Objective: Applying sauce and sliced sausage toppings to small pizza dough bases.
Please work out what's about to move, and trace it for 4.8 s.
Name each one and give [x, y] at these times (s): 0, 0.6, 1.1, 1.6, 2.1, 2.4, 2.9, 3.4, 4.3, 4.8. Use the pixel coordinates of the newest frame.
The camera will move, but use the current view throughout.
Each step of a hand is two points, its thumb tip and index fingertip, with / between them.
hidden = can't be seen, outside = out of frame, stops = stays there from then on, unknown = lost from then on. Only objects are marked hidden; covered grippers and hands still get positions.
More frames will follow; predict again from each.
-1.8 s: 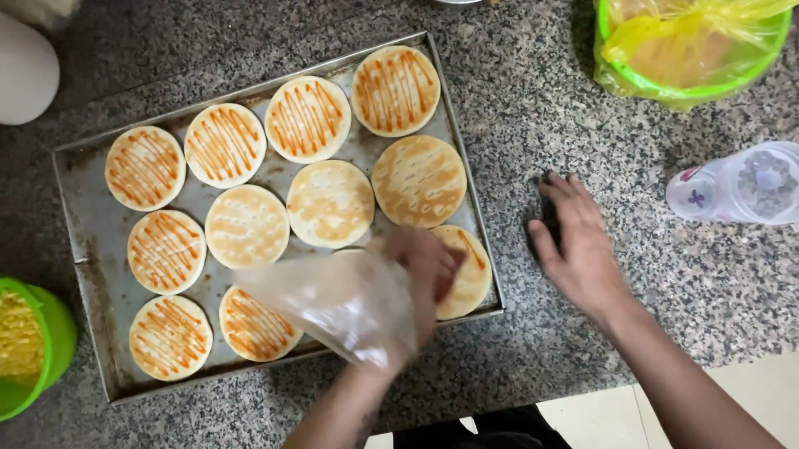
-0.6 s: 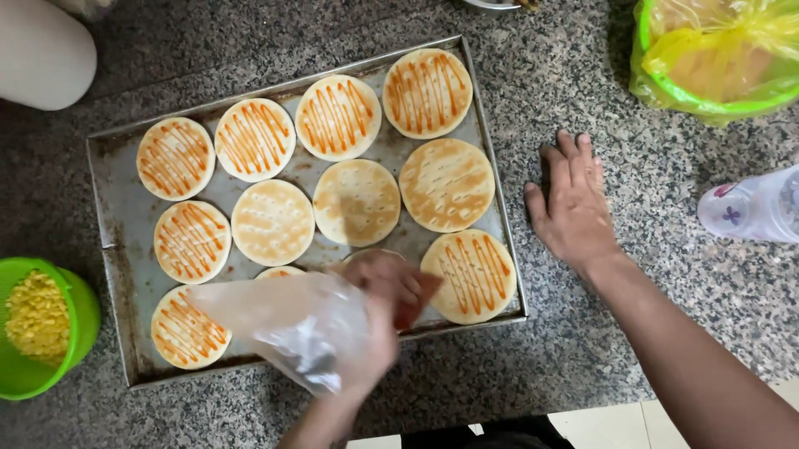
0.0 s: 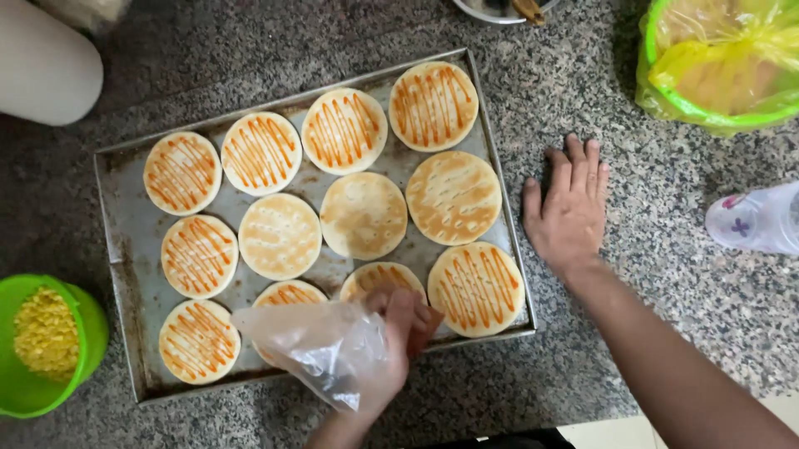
piping bag of red sauce: [347, 343] [382, 206] [397, 209] [342, 188] [320, 184] [317, 207] [310, 216] [289, 214] [246, 230] [264, 261]
left hand: [397, 283]/[415, 310] [455, 151]/[466, 189] [450, 177]/[460, 194] [433, 151]/[429, 183] [406, 158]/[400, 189] [409, 187]/[403, 199] [382, 182]/[381, 208] [365, 182]/[352, 199] [318, 199]/[299, 215] [325, 228]/[328, 231]

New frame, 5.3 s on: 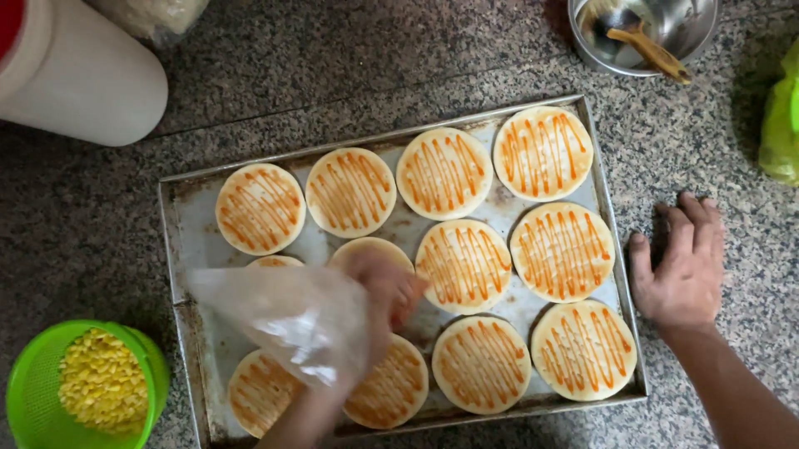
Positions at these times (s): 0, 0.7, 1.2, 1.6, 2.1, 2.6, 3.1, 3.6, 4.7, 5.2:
piping bag of red sauce: [322, 312] [268, 323] [220, 338] [199, 343] [185, 365] [186, 349] [185, 336] [178, 383] hidden hidden
left hand: [388, 261]/[391, 290] [359, 263]/[356, 292] [324, 299]/[315, 319] [302, 304]/[293, 319] [282, 310]/[286, 313] [292, 283]/[286, 299] [162, 286]/[187, 300] [157, 284]/[172, 308] outside outside
right hand: [637, 235]/[665, 207] [589, 237]/[589, 237] [524, 248]/[525, 243] [497, 252]/[500, 247] [475, 249]/[475, 245] [460, 260]/[463, 254] [431, 282]/[427, 273] [359, 363]/[355, 338] outside outside

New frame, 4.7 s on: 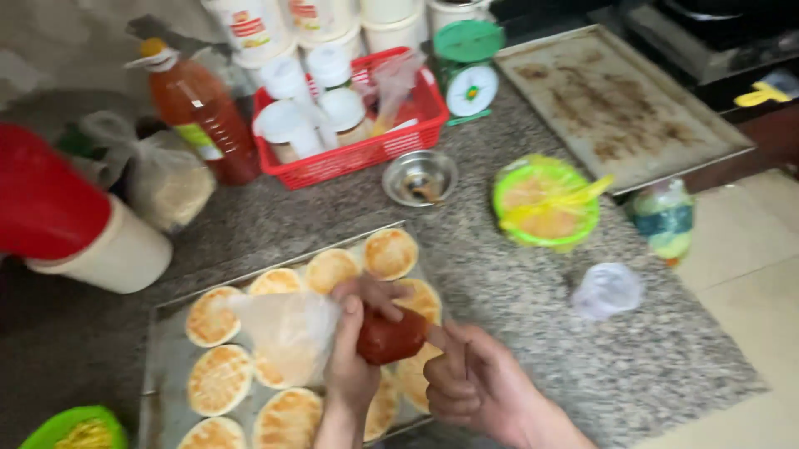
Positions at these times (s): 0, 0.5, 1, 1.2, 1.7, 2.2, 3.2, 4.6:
piping bag of red sauce: [350, 331] [639, 245] [628, 254] [614, 249] [410, 226] [227, 206] [226, 189] [226, 189]
clear printed plastic cup: [607, 291] [607, 291] [624, 281] [612, 280] [426, 255] [253, 228] [244, 210] [244, 210]
metal tray of pizza bases: [293, 355] [293, 355] [293, 355] [293, 355] [293, 355] [293, 355] [293, 355] [328, 355]
left hand: [355, 303]/[383, 304] [638, 230]/[652, 250] [659, 287]/[616, 236] [622, 297]/[606, 248] [446, 268]/[417, 236] [265, 226]/[228, 207] [471, 221]/[473, 215] [325, 380]/[299, 362]
right hand: [453, 326]/[411, 333] [730, 294]/[689, 296] [729, 278]/[697, 281] [703, 270]/[676, 273] [578, 248]/[559, 256] [478, 235]/[462, 247] [466, 236]/[445, 253] [464, 320]/[466, 311]

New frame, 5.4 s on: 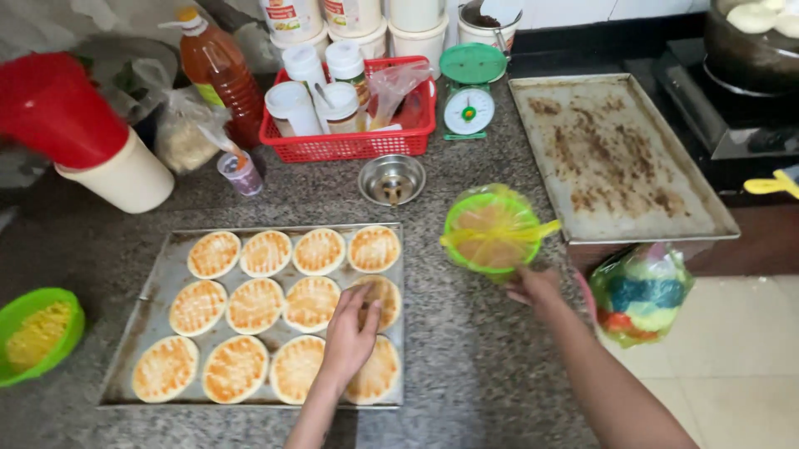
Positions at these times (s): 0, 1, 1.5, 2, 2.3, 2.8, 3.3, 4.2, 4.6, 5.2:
green basket of sausage slices: [492, 233] [526, 280] [523, 284] [531, 284] [531, 284] [531, 284] [531, 284] [531, 284] [526, 286] [522, 289]
yellow plastic bag: [494, 233] [524, 275] [529, 282] [524, 280] [536, 271] [534, 269] [528, 297] [518, 291] [515, 284] [515, 284]
left hand: [377, 307]/[372, 287] [506, 283]/[500, 268] [516, 280]/[516, 280] [441, 255]/[443, 254] [476, 263]/[464, 247] [538, 316]/[535, 318] [484, 312]/[484, 282] [472, 260]/[460, 256] [511, 299]/[483, 278] [502, 291]/[485, 270]
right hand: [517, 267]/[517, 270] [561, 283]/[564, 260] [551, 283]/[550, 282] [605, 306]/[606, 306] [620, 300]/[627, 278] [557, 291]/[540, 278] [588, 326]/[581, 314] [571, 256]/[575, 258] [518, 291]/[530, 256] [535, 281]/[530, 276]

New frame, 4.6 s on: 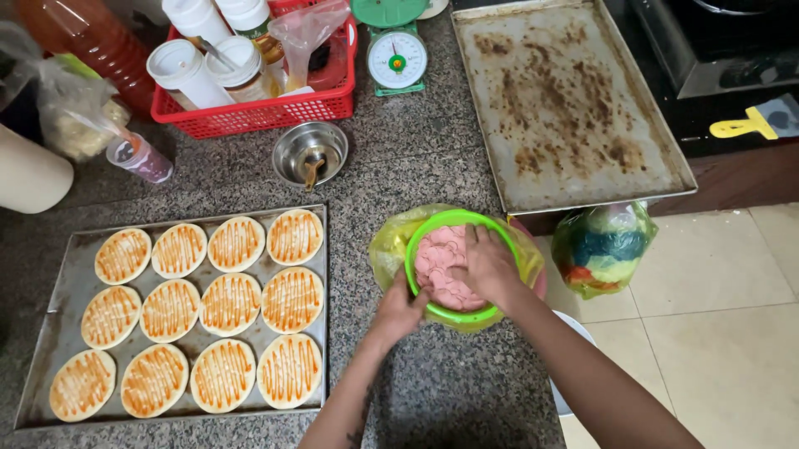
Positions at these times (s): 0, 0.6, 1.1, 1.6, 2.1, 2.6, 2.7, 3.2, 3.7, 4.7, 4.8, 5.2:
handful of pink sausage slices: hidden [478, 263] [481, 261] [396, 295] [321, 310] [296, 300] [305, 299] [333, 290] [337, 296] [303, 296] stops
pink sausage slice: hidden hidden hidden hidden hidden hidden [265, 288] [284, 270] [295, 270] [279, 271] stops
left hand: [435, 287]/[411, 261] [425, 279]/[412, 252] [406, 270]/[395, 253] [392, 309]/[384, 295] [286, 318]/[288, 313] [272, 300]/[273, 299] [269, 295]/[270, 296] [288, 275]/[288, 281] [298, 271]/[294, 277] [280, 294]/[282, 291] [276, 293]/[276, 284] [263, 287]/[266, 286]
right hand: [454, 270]/[470, 229] [471, 258]/[468, 252] [479, 240]/[478, 241] [411, 259]/[389, 277] [316, 301]/[318, 304] [295, 292]/[300, 290] [301, 286]/[307, 288] [326, 284]/[329, 280] [325, 281]/[330, 287] [305, 289]/[308, 292] stops

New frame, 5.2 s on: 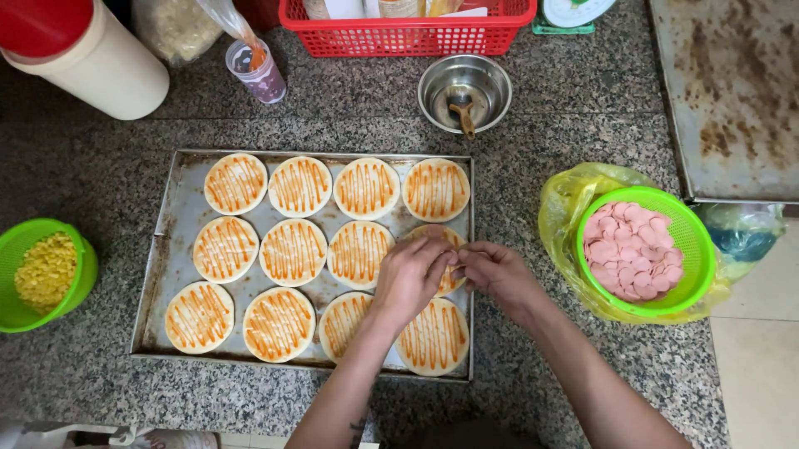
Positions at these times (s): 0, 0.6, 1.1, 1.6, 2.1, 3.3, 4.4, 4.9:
handful of pink sausage slices: [459, 264] [483, 267] [485, 265] [485, 264] [479, 264] [474, 271] [476, 271] [490, 273]
pink sausage slice: [449, 257] [411, 245] [430, 241] [431, 243] hidden hidden [438, 241] [438, 241]
pink sausage slice: hidden hidden hidden hidden hidden hidden [463, 259] [443, 268]
left hand: [449, 253]/[452, 252] [418, 246]/[413, 257] [436, 241]/[432, 249] [432, 245]/[426, 250] [467, 265]/[469, 256] [440, 259]/[439, 262] [456, 262]/[449, 264] [440, 269]/[437, 277]
right hand: [466, 253]/[456, 253] [480, 249]/[465, 243] [489, 251]/[475, 252] [489, 242]/[474, 245] [482, 244]/[468, 239] [472, 253]/[467, 258] [476, 257]/[464, 254] [495, 252]/[478, 256]

